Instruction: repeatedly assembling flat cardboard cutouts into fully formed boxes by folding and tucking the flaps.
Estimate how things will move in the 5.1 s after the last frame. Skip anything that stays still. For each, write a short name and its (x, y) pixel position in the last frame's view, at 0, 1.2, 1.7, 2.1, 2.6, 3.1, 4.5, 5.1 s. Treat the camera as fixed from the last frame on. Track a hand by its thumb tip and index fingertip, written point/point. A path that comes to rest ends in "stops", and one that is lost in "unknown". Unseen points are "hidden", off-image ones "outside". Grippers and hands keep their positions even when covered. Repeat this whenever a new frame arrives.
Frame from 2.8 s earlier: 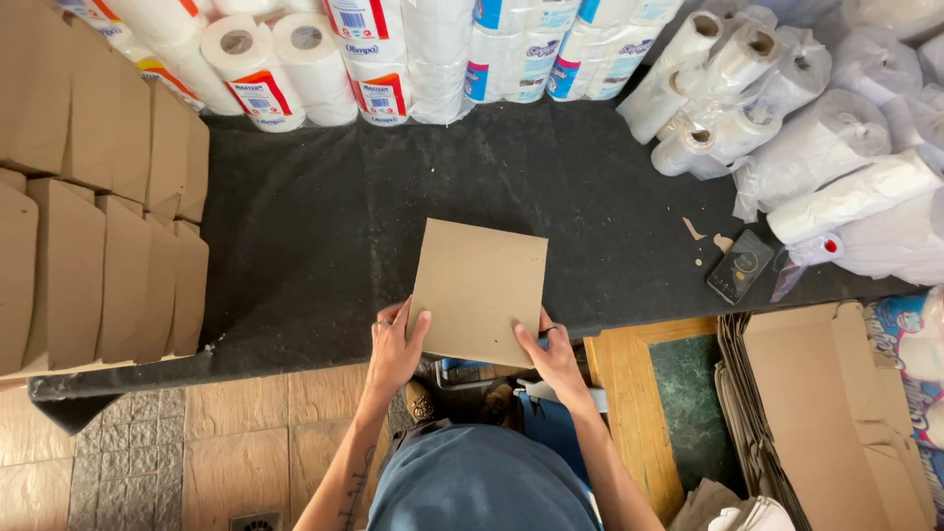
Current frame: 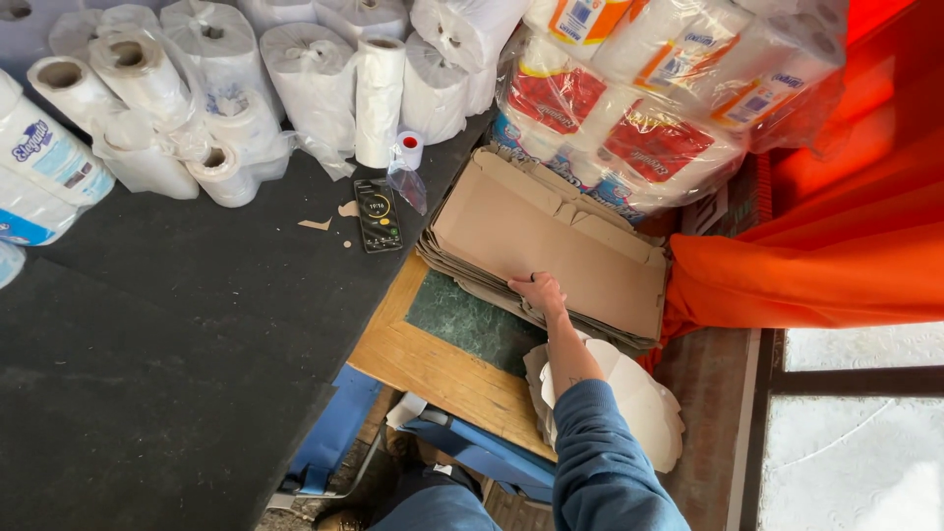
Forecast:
brown cardboard box cutout: (553, 243) (518, 199) outside outside outside outside outside outside
right hand: (508, 283)/(514, 278) (599, 261)/(596, 253) outside outside (242, 523)/(226, 508) outside/(211, 526) (247, 510)/(256, 491) (307, 464)/(268, 440)

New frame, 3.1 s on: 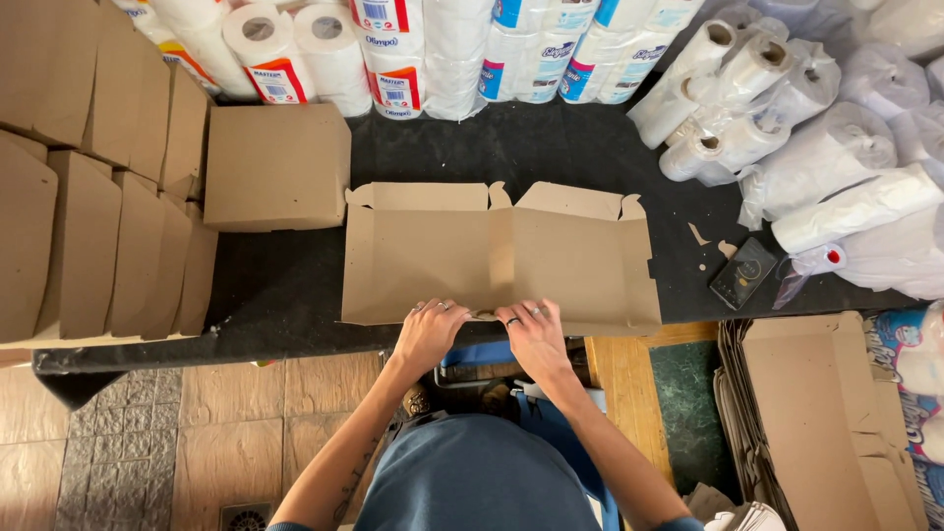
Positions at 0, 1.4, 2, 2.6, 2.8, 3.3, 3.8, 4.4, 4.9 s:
brown cardboard box cutout: (500, 258) (459, 246) (459, 243) (488, 251) (483, 250) (482, 248) (481, 247) (510, 223) (508, 203)
left hand: (466, 316)/(463, 320) (433, 301)/(436, 311) (523, 328)/(521, 329) (529, 324)/(527, 323) (530, 324)/(528, 324) (532, 324)/(528, 329) (523, 332)/(528, 336) (424, 276)/(430, 274) (491, 360)/(488, 319)
right hand: (499, 316)/(503, 317) (527, 333)/(538, 330) (565, 352)/(571, 314) (587, 331)/(584, 327) (578, 331)/(575, 330) (563, 329)/(573, 338) (569, 323)/(576, 313) (564, 352)/(566, 343) (469, 355)/(476, 347)

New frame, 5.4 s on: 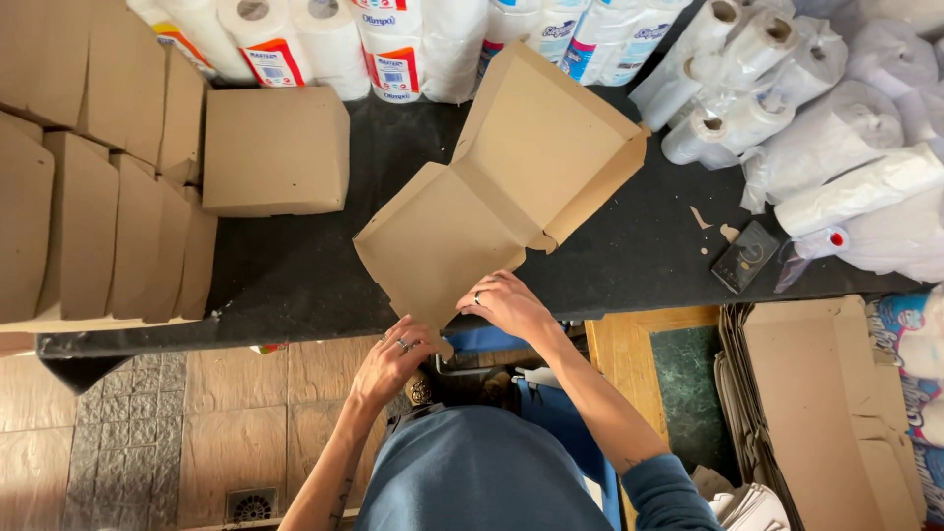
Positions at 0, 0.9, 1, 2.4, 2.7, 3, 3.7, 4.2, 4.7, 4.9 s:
brown cardboard box cutout: (497, 195) (513, 214) (514, 214) (494, 230) (496, 227) (493, 229) (481, 224) (490, 223) (490, 216) (485, 214)
left hand: (432, 347)/(436, 347) (393, 312)/(395, 312) (392, 311)/(394, 311) (380, 311)/(383, 290) (484, 320)/(490, 299) (486, 297)/(483, 302) (479, 285)/(472, 296) (489, 293)/(497, 303) (474, 295)/(478, 296) (456, 280)/(455, 287)
right hand: (464, 309)/(465, 309) (428, 311)/(439, 313) (428, 308)/(437, 310) (522, 323)/(511, 292) (525, 304)/(522, 301) (527, 304)/(529, 306) (509, 298)/(501, 289) (519, 306)/(523, 301) (544, 333)/(548, 307) (557, 373)/(552, 342)

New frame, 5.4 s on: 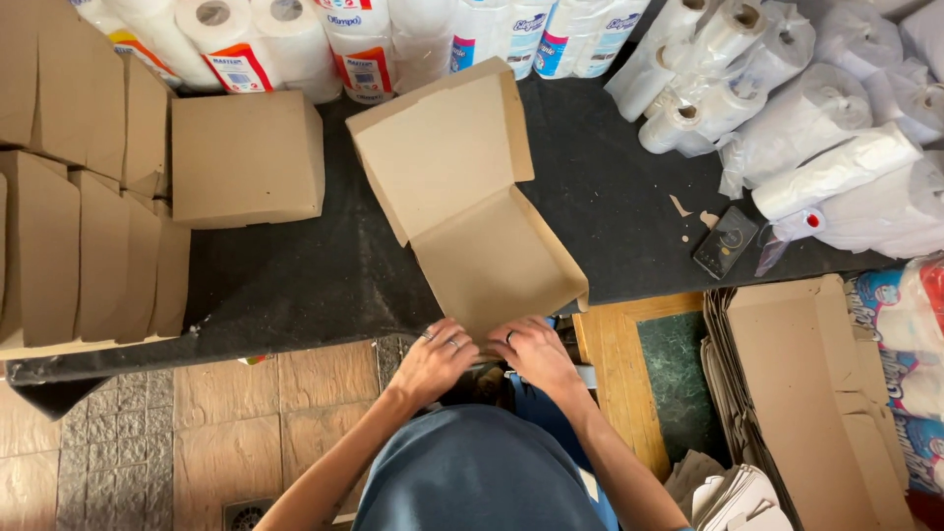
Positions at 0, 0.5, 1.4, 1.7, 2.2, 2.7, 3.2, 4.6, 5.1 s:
brown cardboard box cutout: (465, 204) (465, 190) (474, 182) (476, 185) (474, 186) (477, 180) (467, 185) (464, 256) (468, 257)
left hand: (481, 354)/(471, 352) (439, 324)/(426, 328) (415, 306)/(417, 300) (501, 322)/(494, 313) (504, 310)/(497, 313) (481, 320)/(495, 313) (441, 359)/(467, 325) (402, 299)/(397, 299) (407, 282)/(398, 299)
right hand: (490, 346)/(495, 344) (464, 319)/(458, 314) (526, 348)/(522, 305) (536, 332)/(536, 326) (523, 314)/(524, 319) (514, 285)/(520, 280) (486, 111)/(487, 31) (532, 310)/(522, 280) (536, 281)/(540, 281)

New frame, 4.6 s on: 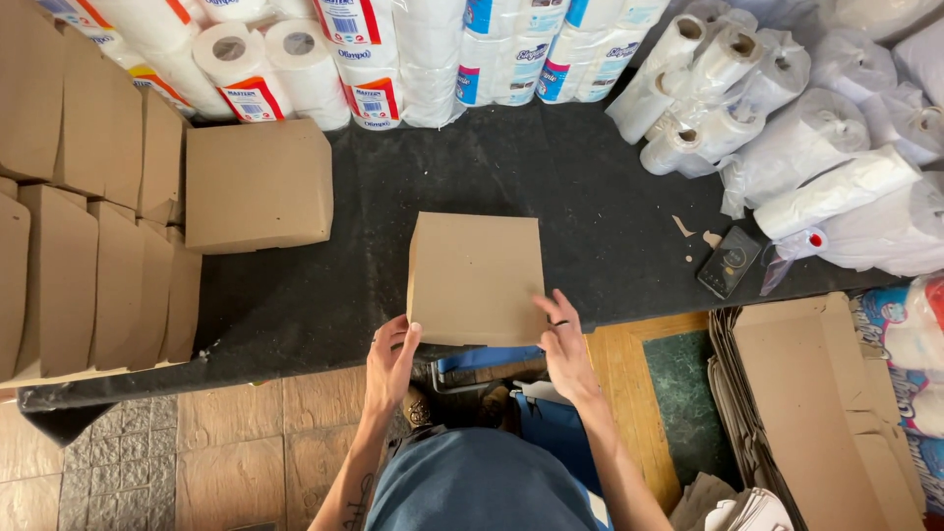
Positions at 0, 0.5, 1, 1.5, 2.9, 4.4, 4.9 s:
brown cardboard box cutout: (475, 279) (475, 281) (473, 280) (478, 283) (245, 179) hidden hidden
brown cardboard box cutout: (819, 406) (819, 406) (819, 406) (819, 406) (819, 406) (859, 429) (939, 453)
left hand: (414, 322)/(408, 322) (419, 306)/(410, 321) (421, 308)/(406, 319) (426, 315)/(415, 318) (206, 235)/(222, 241) unknown
right hand: (543, 332)/(532, 302) (546, 303)/(548, 302) (535, 309)/(541, 310) (537, 313)/(544, 314) (514, 381)/(514, 361) (778, 414)/(779, 415) (913, 456)/(907, 449)

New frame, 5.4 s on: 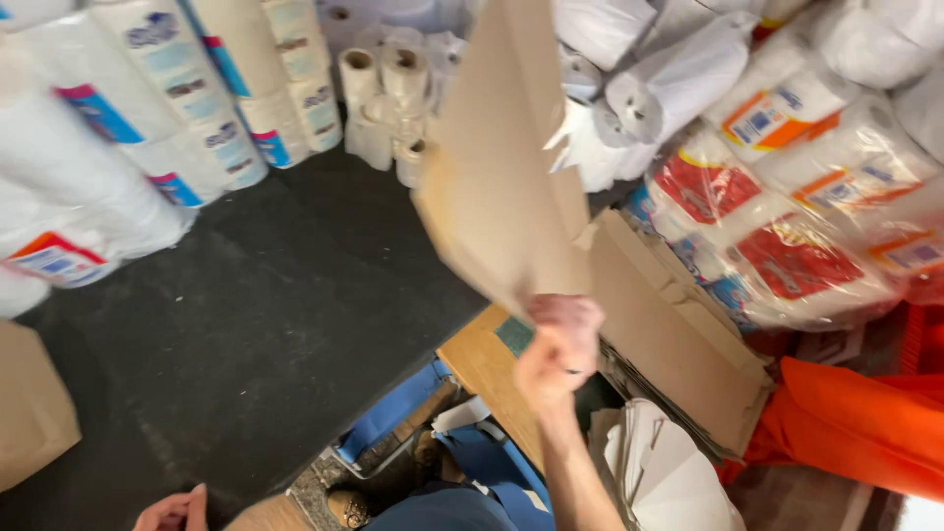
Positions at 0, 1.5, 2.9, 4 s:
brown cardboard box cutout: (501, 170) (221, 395) (189, 381) (151, 402)
left hand: (196, 486)/(189, 495) (267, 442)/(269, 445) (286, 437)/(284, 451) (224, 465)/(233, 461)
right hand: (552, 322)/(532, 331) (330, 424)/(325, 424) (281, 427)/(239, 427) (296, 462)/(268, 439)

